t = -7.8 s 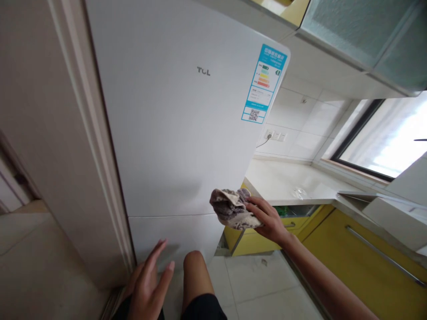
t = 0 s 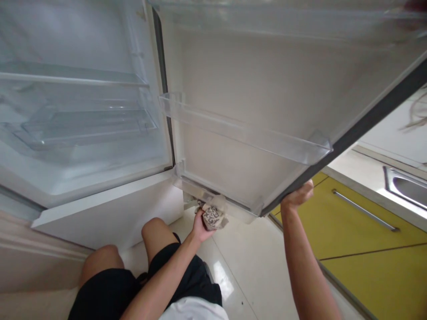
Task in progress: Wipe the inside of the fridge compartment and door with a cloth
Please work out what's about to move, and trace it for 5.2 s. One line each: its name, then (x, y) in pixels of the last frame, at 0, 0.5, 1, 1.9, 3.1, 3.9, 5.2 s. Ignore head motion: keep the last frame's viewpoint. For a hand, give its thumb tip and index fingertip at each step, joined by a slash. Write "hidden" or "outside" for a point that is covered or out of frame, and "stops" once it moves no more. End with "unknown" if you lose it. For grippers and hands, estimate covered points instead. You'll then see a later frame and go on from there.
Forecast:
brown and cream patterned cloth: (212, 214) (259, 243) (227, 224) (168, 191) hidden (193, 171) (252, 185)
white upper fridge door: (257, 89) (251, 91) (251, 88) (262, 96) (262, 99) (257, 94) (253, 89)
left hand: (208, 209)/(212, 206) (253, 233)/(263, 234) unknown

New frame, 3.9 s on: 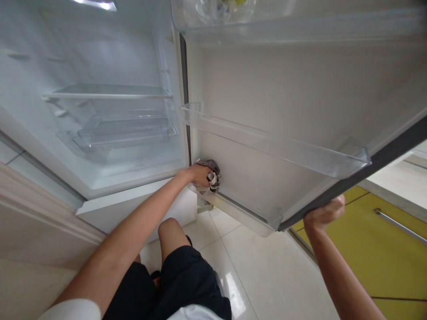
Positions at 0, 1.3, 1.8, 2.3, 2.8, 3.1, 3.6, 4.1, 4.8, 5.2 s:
brown and cream patterned cloth: (208, 175) (269, 194) (204, 169) (224, 192) (262, 210) (221, 183) (202, 161) (198, 157) (263, 174) (268, 198)
left hand: (206, 187)/(210, 183) (272, 190)/(269, 182) (204, 176)/(209, 172) (224, 198)/(228, 196) (260, 216)/(267, 210) (220, 190)/(225, 187) (195, 168)/(202, 167) (189, 165)/(187, 152) (272, 194)/(267, 163) (267, 210)/(278, 200)

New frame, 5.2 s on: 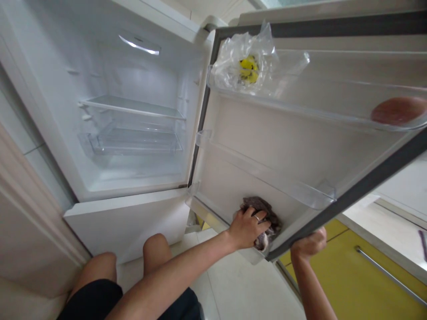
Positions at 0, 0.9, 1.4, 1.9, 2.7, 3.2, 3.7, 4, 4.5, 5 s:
brown and cream patterned cloth: (262, 222) (207, 184) (210, 186) (199, 211) (187, 219) (224, 220) (274, 212) (313, 205) (196, 148) (188, 148)
white upper fridge door: (277, 142) (278, 141) (281, 147) (280, 157) (280, 157) (280, 157) (277, 159) (275, 158) (283, 161) (282, 160)
left hand: (260, 234)/(270, 225) (199, 181)/(204, 173) (199, 184)/(201, 173) (178, 209)/(176, 194) (174, 230)/(183, 203) (192, 243)/(182, 206) (218, 234)/(218, 242) (223, 229)/(225, 212) (229, 225)/(225, 217) (224, 226)/(224, 217)
right hand: (321, 229)/(312, 234) (321, 229)/(312, 236) (323, 226)/(310, 234) (319, 238)/(323, 235) (173, 241)/(199, 198) (221, 222)/(242, 204) unknown

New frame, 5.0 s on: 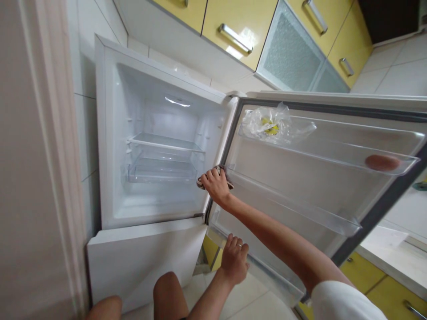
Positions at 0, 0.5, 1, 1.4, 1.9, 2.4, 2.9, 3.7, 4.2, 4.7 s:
brown and cream patterned cloth: (215, 179) (234, 194) (298, 230) (364, 254) (356, 264) (393, 196) (257, 175) (285, 186) (328, 193) (246, 159)
white upper fridge door: (300, 191) (299, 190) (295, 189) (288, 186) (286, 185) (291, 190) (290, 191) (288, 188) (285, 188) (289, 192)
right hand: (205, 180)/(204, 179) (232, 200)/(227, 197) (300, 237)/(288, 229) (361, 258)/(378, 249) (362, 262)/(365, 252) (354, 199)/(381, 179) (251, 169)/(249, 164) (278, 184)/(275, 178) (339, 191)/(316, 181) (241, 161)/(236, 160)

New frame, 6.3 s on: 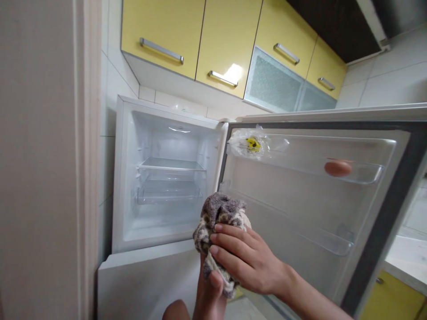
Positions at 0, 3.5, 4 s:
brown and cream patterned cloth: (221, 233) hidden (265, 178)

